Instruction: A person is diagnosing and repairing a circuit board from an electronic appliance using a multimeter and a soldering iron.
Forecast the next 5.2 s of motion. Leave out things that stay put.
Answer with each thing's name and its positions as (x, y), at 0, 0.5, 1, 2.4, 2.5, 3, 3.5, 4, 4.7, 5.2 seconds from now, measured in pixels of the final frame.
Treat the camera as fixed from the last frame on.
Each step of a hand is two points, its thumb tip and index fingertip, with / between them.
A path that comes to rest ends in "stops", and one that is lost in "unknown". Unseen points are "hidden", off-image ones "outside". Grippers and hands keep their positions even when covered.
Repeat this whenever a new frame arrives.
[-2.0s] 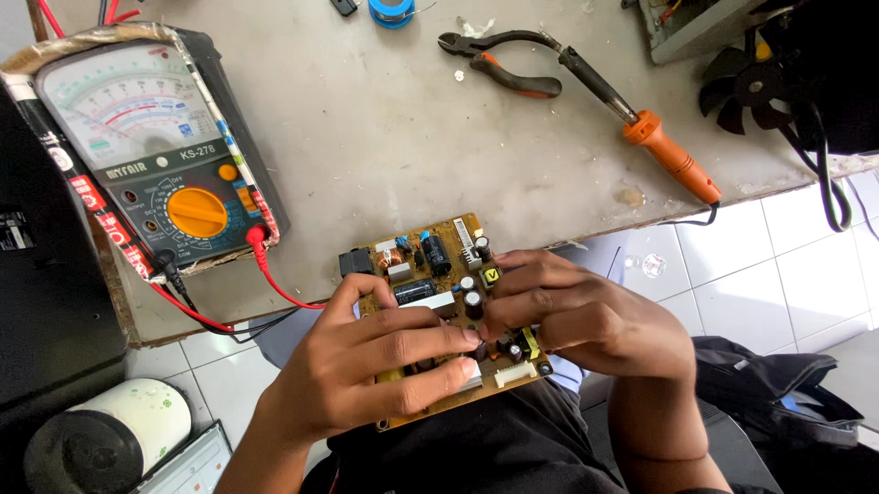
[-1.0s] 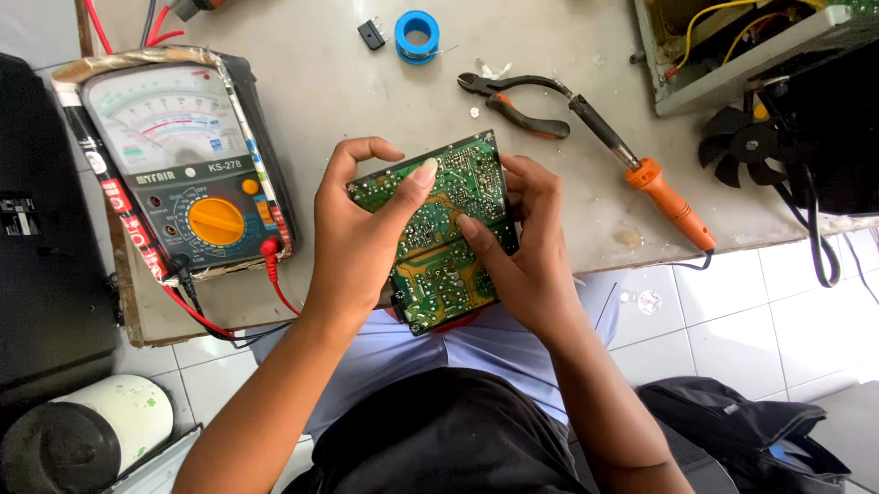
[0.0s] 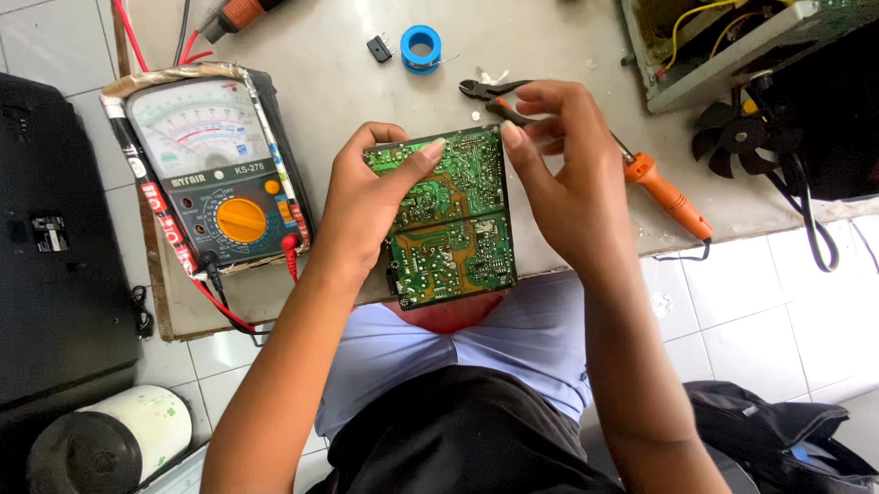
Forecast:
cutting pliers with black and orange handles: (503, 97) (503, 97) (503, 97) (466, 108) (467, 109) (458, 115) stops
left hand: (435, 147)/(405, 146) (454, 154)/(438, 130) (447, 148)/(445, 136) (455, 140)/(435, 135) (459, 144)/(443, 139) (468, 159)/(469, 141) (479, 162)/(478, 146) (470, 169)/(480, 154) (470, 169)/(478, 148) (431, 86)/(411, 28)
right hand: (503, 132)/(512, 106) (493, 206)/(519, 155) (498, 186)/(516, 129) (532, 187)/(522, 160) (527, 195)/(518, 165) (521, 202)/(518, 160) (526, 204)/(529, 156) (526, 188)/(531, 158) (554, 186)/(566, 166) (656, 209)/(681, 186)

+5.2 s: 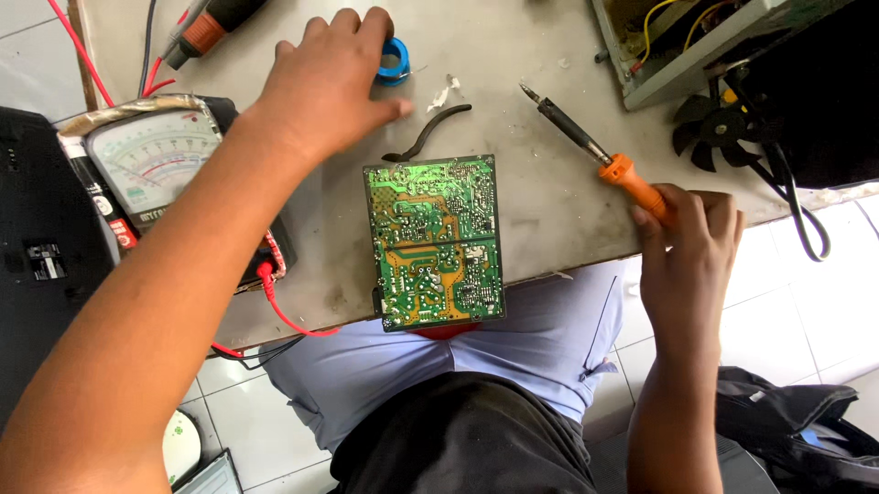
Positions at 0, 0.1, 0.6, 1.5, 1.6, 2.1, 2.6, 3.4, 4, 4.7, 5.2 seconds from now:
blue solder wire spool: (393, 62) (391, 58) (372, 82) (497, 413) (497, 424) (482, 444) (474, 451) (443, 383) (368, 273) (382, 252) (387, 251)
orange-handled soldering iron: (617, 170) (612, 170) (642, 217) (646, 315) (621, 310) (614, 314) (641, 315) (643, 252) (598, 272) (564, 279) (562, 278)
left hand: (402, 100)/(377, 43) (394, 91)/(375, 42) (391, 116)/(360, 85) (526, 410)/(522, 381) (527, 421)/(516, 389) (514, 433)/(510, 427) (512, 444)/(501, 430) (477, 368)/(481, 354) (407, 259)/(391, 236) (413, 240)/(397, 208) (418, 240)/(405, 206)
right hand: (637, 211)/(661, 186) (641, 216)/(657, 196) (665, 270)/(675, 250) (537, 380)/(582, 376) (526, 392)/(578, 381) (527, 394)/(575, 393) (538, 380)/(588, 387) (541, 316)/(588, 326) (615, 316)/(636, 291) (587, 316)/(594, 289) (584, 318)/(595, 289)

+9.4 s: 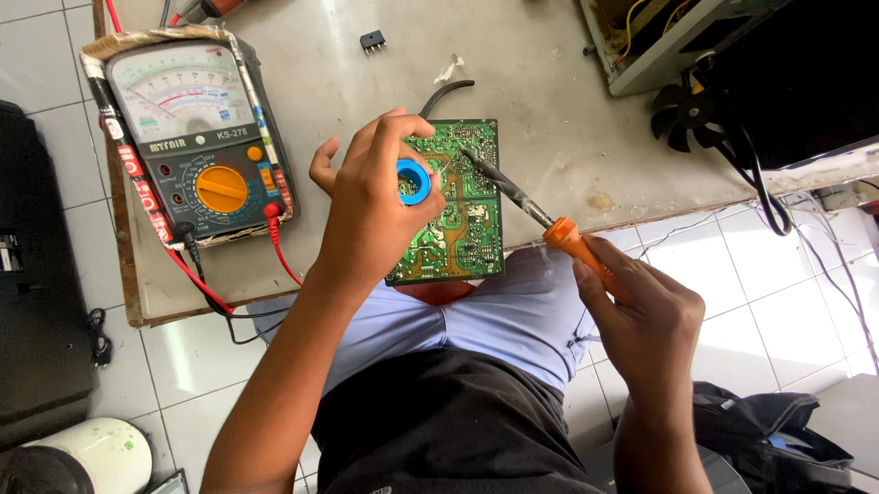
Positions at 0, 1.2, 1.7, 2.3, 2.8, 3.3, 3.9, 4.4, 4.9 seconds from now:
blue solder wire spool: (408, 181) (402, 182) (406, 177) (392, 174) (366, 203) (334, 225) hidden hidden (324, 97)
orange-handled soldering iron: (560, 233) (558, 236) (557, 234) (558, 234) (676, 214) (587, 130) (566, 112) (580, 137) (609, 160)
left hand: (433, 185)/(429, 144) (427, 185)/(423, 145) (432, 180)/(426, 139) (419, 172)/(411, 133) (402, 189)/(384, 156) (376, 198)/(353, 168) (396, 97)/(387, 68) (339, 100)/(352, 54) (348, 120)/(359, 51)
right hand: (583, 265)/(593, 240) (577, 266)/(586, 244) (578, 263)/(587, 242) (576, 263)/(586, 240) (671, 263)/(697, 241) (601, 164)/(614, 144) (589, 148)/(616, 125) (600, 174)/(617, 158) (646, 209)/(678, 176)

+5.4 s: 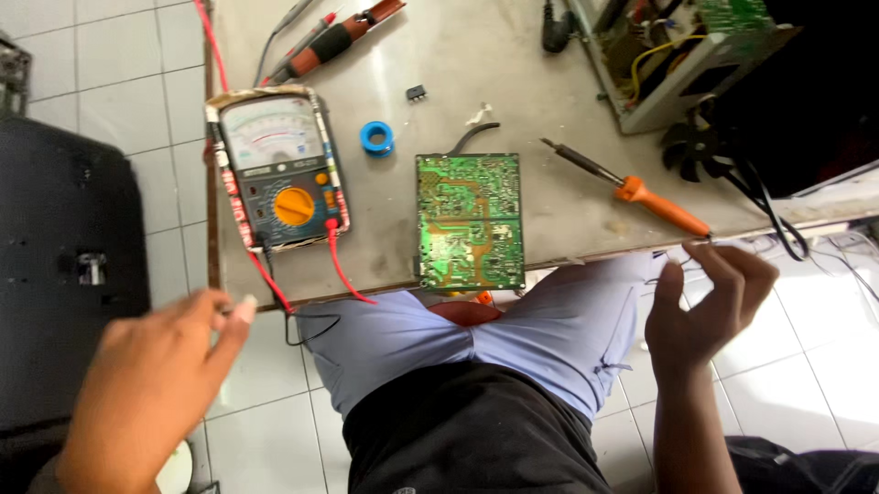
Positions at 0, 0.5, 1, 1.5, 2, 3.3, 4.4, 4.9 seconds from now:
red multimeter probe with lead: (310, 36) (310, 36) (310, 36) (310, 36) (310, 36) hidden (506, 379) (519, 410)
black multimeter probe with lead: (293, 14) (293, 14) (293, 14) (293, 14) (293, 14) hidden (633, 410) (604, 442)
left hand: (247, 308)/(225, 299) (275, 346)/(258, 337) (225, 39)/(201, 65) (179, 70)/(177, 86) (190, 84)/(186, 118) outside (498, 429)/(499, 455) (496, 370)/(495, 340)
right hand: (668, 260)/(683, 249) (436, 335)/(431, 336) (458, 300)/(446, 316) (458, 296)/(446, 312) (458, 297)/(445, 308) (457, 298)/(444, 312) (546, 406)/(567, 409) (513, 400)/(525, 411)

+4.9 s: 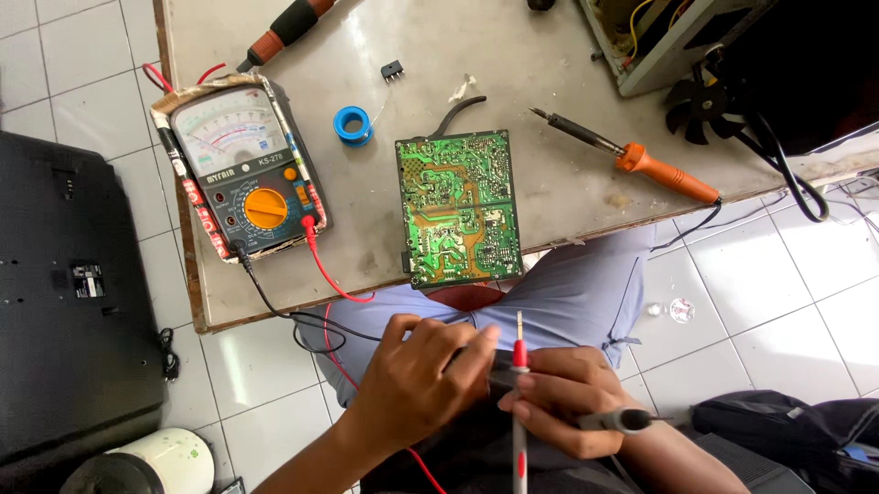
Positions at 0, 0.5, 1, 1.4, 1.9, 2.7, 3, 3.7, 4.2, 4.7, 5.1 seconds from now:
red multimeter probe with lead: (521, 405) (443, 426) (420, 409) (420, 228) (426, 223) (425, 227) (428, 230) stops
black multimeter probe with lead: (614, 421) (551, 393) (532, 368) (562, 207) (561, 212) (545, 215) (546, 213) (539, 206) (538, 207) (543, 206) (551, 210)
left hand: (492, 369)/(488, 339) (492, 382)/(479, 366) (482, 371)/(453, 347) (472, 199)/(469, 177) (461, 190)/(466, 171) (462, 193)/(471, 179) (462, 192)/(473, 182) stops
right hand: (514, 395)/(526, 410) (607, 476)/(564, 400) (604, 405)/(552, 367) (557, 200)/(555, 186) (548, 180)/(537, 180) (525, 184)/(520, 180) (521, 180)/(517, 179) (514, 173)/(510, 173) (510, 174)/(505, 173) (514, 174)/(508, 173) (522, 178)/(518, 178)

